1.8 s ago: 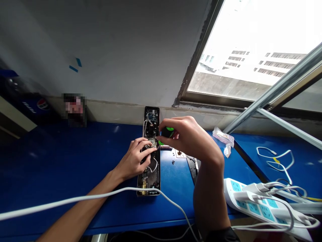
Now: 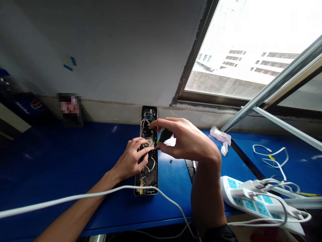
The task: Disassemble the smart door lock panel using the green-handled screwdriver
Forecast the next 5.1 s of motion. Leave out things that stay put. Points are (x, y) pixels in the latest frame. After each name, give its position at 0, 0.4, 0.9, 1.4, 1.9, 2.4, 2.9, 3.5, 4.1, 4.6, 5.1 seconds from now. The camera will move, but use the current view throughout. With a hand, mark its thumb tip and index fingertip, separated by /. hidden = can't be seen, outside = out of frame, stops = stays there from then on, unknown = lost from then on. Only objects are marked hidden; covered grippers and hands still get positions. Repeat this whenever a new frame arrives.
green-handled screwdriver: (162, 138) (163, 137) (163, 138) (162, 135) (164, 134) (175, 134) (174, 139) (159, 153) (160, 153) (158, 154) (174, 135)
left hand: (146, 154)/(154, 149) (146, 154)/(154, 149) (146, 154)/(154, 148) (147, 154)/(154, 149) (147, 154)/(154, 148) (152, 152)/(155, 152) (150, 148)/(154, 147) (147, 151)/(150, 150) (148, 151)/(151, 150) (148, 152)/(150, 151) (148, 160)/(158, 156)
right hand: (157, 142)/(149, 129) (158, 141)/(152, 129) (157, 132)/(155, 131) (161, 137)/(151, 127) (167, 134)/(155, 126) (177, 133)/(168, 125) (175, 139)/(166, 132) (158, 153)/(156, 153) (159, 153)/(156, 153) (157, 153)/(155, 154) (174, 133)/(166, 126)

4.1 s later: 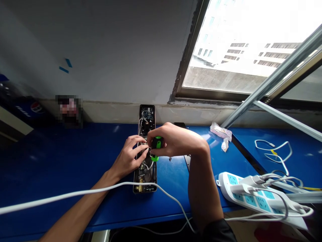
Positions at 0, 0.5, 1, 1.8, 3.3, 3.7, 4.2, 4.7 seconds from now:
green-handled screwdriver: (156, 151) (154, 152) (169, 132) (202, 132) (207, 135) (207, 134) (206, 134) (204, 133)
left hand: (146, 150)/(149, 149) (146, 151)/(148, 150) (146, 158)/(156, 154) (168, 151)/(166, 157) (167, 145)/(167, 150) (169, 142)/(169, 148) (169, 145)/(171, 149) (170, 143)/(168, 148)
right hand: (155, 151)/(152, 151) (154, 151)/(152, 152) (169, 130)/(161, 124) (193, 130)/(188, 124) (196, 134)/(191, 126) (195, 133)/(191, 126) stops

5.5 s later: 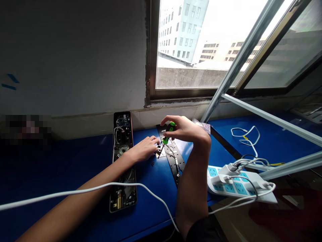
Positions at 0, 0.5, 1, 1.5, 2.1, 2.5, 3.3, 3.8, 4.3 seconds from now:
green-handled screwdriver: (168, 136) (166, 136) (165, 136) (142, 131) (139, 167) (134, 167) stops
left hand: (153, 151)/(154, 155) (150, 153)/(149, 158) (151, 151)/(150, 157) (129, 151)/(134, 148) (119, 155)/(124, 151) (128, 161)/(133, 157) (141, 164)/(143, 165) (144, 164)/(145, 166) (147, 163)/(148, 165)
right hand: (167, 135)/(162, 128) (166, 135)/(162, 128) (166, 134)/(161, 128) (149, 132)/(149, 130) (138, 160)/(141, 156) (142, 153)/(145, 155) (159, 157)/(152, 157) (161, 160)/(156, 162) (162, 158)/(156, 158)

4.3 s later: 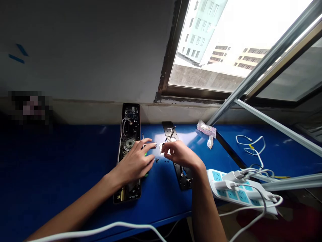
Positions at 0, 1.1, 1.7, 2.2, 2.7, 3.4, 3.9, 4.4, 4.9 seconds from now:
smart door lock panel body: (129, 151) (129, 151) (129, 151) (129, 151) (129, 152) (128, 167) (126, 169) stops
left hand: (154, 159)/(153, 161) (156, 161)/(154, 164) (150, 159)/(151, 160) (121, 144)/(129, 139) (120, 144)/(120, 130) (117, 151)/(113, 126) (116, 154)/(115, 126) (118, 141)/(115, 125) (116, 141)/(113, 127)
right hand: (168, 155)/(162, 155) (169, 162)/(165, 160) (167, 160)/(167, 157) (147, 155)/(148, 153) (144, 151)/(147, 150) (143, 159)/(144, 155) (142, 155)/(148, 152) (122, 129)/(123, 131) (121, 134)/(118, 133)

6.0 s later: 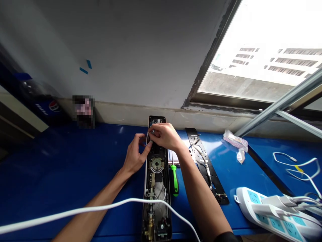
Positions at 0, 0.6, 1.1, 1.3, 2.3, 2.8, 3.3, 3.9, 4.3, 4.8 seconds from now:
left hand: (151, 142)/(148, 138) (146, 139)/(144, 147) (146, 140)/(147, 135) (149, 142)/(147, 132) (146, 141)/(146, 131) (156, 148)/(158, 139) (156, 148)/(157, 138) (155, 148)/(156, 135) stops
right hand: (151, 134)/(149, 135) (157, 133)/(155, 133) (161, 137)/(158, 136) (158, 136)/(155, 135) (158, 133)/(153, 134) (166, 146)/(166, 142) (163, 141)/(159, 138) (163, 142)/(164, 149) (162, 143)/(167, 151) (168, 132)/(167, 132)

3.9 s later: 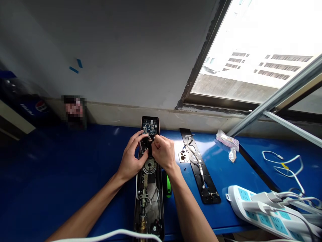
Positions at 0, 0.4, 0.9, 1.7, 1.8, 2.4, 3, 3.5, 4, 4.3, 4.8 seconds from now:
green-handled screwdriver: (168, 180) (168, 180) (168, 180) (168, 180) (168, 180) (168, 180) (175, 166) (152, 141) (148, 133) (159, 120) (166, 119)
left hand: (148, 149)/(148, 136) (148, 150)/(148, 134) (149, 151)/(148, 135) (148, 151)/(147, 134) (149, 151)/(148, 134) (151, 154)/(156, 149) (149, 151)/(155, 142) (152, 153)/(157, 143) (150, 152)/(145, 129) (141, 145)/(147, 134) (145, 147)/(147, 135)
right hand: (156, 143)/(157, 149) (155, 144)/(160, 152) (161, 132)/(160, 133) (152, 136)/(151, 138) (151, 134)/(151, 136) (165, 159)/(169, 155) (164, 145)/(165, 145) (154, 124)/(163, 129) (146, 136)/(151, 130) (161, 122)/(158, 117) (162, 120)/(164, 106)

